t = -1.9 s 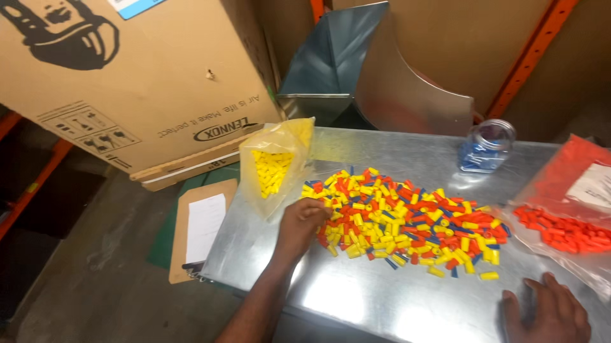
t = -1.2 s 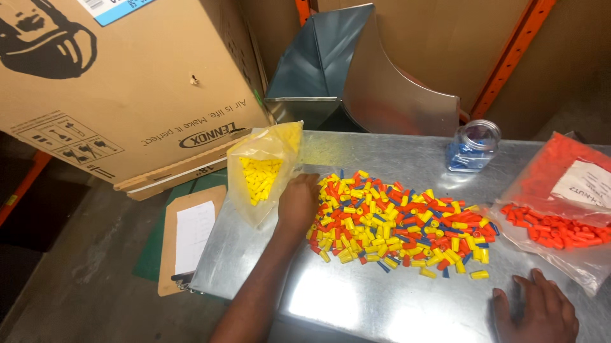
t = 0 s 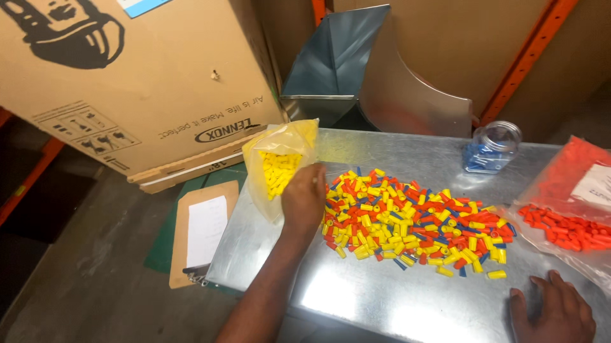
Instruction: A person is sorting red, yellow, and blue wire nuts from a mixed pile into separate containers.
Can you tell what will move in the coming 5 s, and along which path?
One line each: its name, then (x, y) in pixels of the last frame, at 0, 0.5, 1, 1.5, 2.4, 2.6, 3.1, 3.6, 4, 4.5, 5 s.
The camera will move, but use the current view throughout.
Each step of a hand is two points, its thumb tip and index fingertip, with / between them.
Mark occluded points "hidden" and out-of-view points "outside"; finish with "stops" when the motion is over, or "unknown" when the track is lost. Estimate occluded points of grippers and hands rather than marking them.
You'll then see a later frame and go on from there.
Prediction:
blue wire nut: (359, 171) (383, 156) (407, 140) hidden hidden hidden hidden hidden hidden hidden hidden
yellow wire nut: (379, 172) (379, 172) hidden hidden (384, 172) (390, 143) (288, 171) hidden hidden hidden hidden
left hand: (323, 167)/(319, 161) (370, 169)/(368, 158) (406, 138)/(409, 136) (489, 113)/(493, 111) (382, 172)/(384, 166) (390, 147)/(389, 147) (293, 172)/(288, 169) (370, 162)/(367, 158) (385, 157)/(379, 156) (519, 217)/(512, 216) (511, 207)/(517, 213)

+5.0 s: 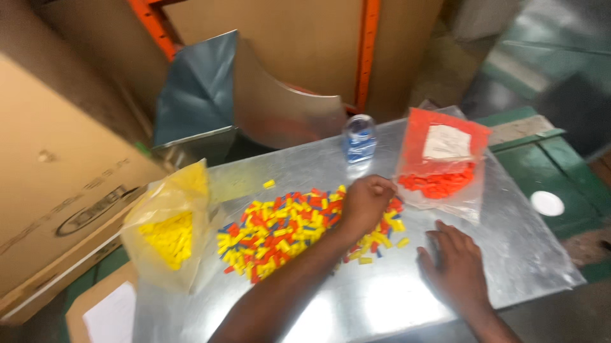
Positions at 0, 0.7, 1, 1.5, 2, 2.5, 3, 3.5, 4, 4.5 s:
yellow wire nut: (269, 184) (264, 173) (232, 204) (172, 228) hidden hidden hidden hidden hidden hidden
red wire nut: hidden hidden hidden hidden hidden (227, 196) (413, 230) hidden hidden hidden
left hand: (386, 184)/(393, 187) (265, 172)/(264, 172) (238, 204)/(236, 200) (183, 218)/(177, 213) (236, 216)/(236, 208) (238, 188)/(237, 189) (414, 220)/(412, 223) (374, 201)/(379, 199) (309, 191)/(317, 187) (310, 187)/(317, 180)

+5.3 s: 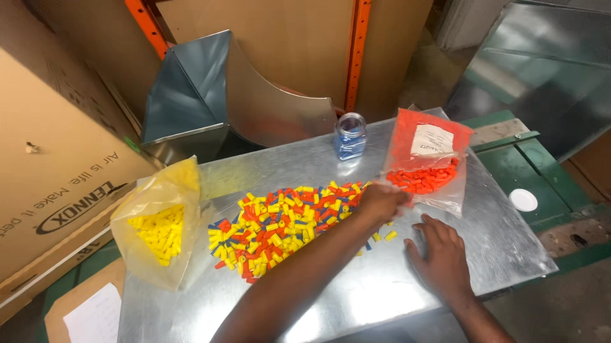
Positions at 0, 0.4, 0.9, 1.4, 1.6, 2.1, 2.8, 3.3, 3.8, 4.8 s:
yellow wire nut: hidden hidden hidden (332, 164) (358, 179) (316, 244) hidden hidden hidden hidden
left hand: (412, 192)/(407, 194) (400, 189)/(402, 191) (330, 188)/(340, 181) (329, 168)/(330, 166) (355, 182)/(355, 181) (305, 244)/(315, 242) (214, 216)/(213, 206) (234, 213)/(239, 198) (234, 196)/(231, 197) (208, 247)/(213, 252)

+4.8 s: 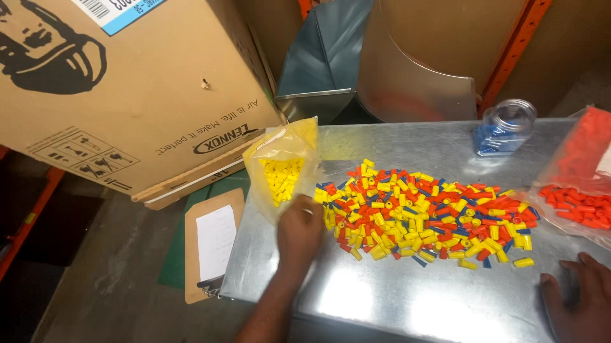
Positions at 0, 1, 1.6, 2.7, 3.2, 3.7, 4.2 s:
yellow wire nut: (368, 163) (384, 153) (381, 173) hidden hidden hidden hidden
left hand: (323, 204)/(324, 210) (385, 155)/(379, 153) (378, 160)/(383, 171) (311, 195)/(316, 187) (323, 190)/(324, 186) (322, 188)/(323, 181) (325, 175)/(331, 173)

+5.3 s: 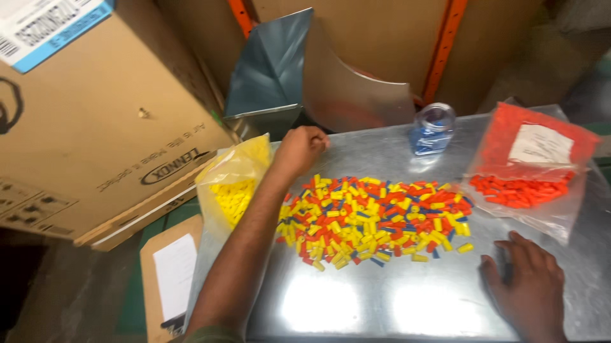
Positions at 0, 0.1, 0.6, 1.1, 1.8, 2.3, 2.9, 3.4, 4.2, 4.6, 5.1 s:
yellow wire nut: hidden hidden hidden hidden hidden hidden (378, 177) (360, 179) hidden hidden hidden
left hand: (324, 141)/(329, 145) (300, 154)/(308, 158) (283, 199)/(281, 192) (292, 179)/(297, 179) (443, 117)/(440, 114) (386, 158)/(388, 161) (374, 180)/(376, 171) (354, 184)/(354, 182) (236, 189)/(231, 186) (301, 180)/(301, 172) (323, 171)/(318, 172)

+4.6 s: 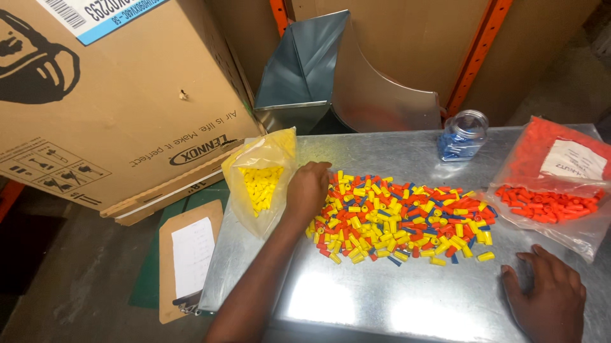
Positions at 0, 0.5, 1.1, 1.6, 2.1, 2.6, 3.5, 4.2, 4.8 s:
yellow wire nut: hidden hidden (347, 173) (347, 173) (347, 173) (356, 173) (271, 181) hidden hidden
left hand: (329, 171)/(329, 163) (350, 165)/(344, 165) (295, 197)/(298, 199) (272, 177)/(261, 168) (312, 176)/(317, 179) (353, 177)/(356, 169) (275, 184)/(271, 181) (290, 208)/(297, 190) (297, 190)/(300, 189)

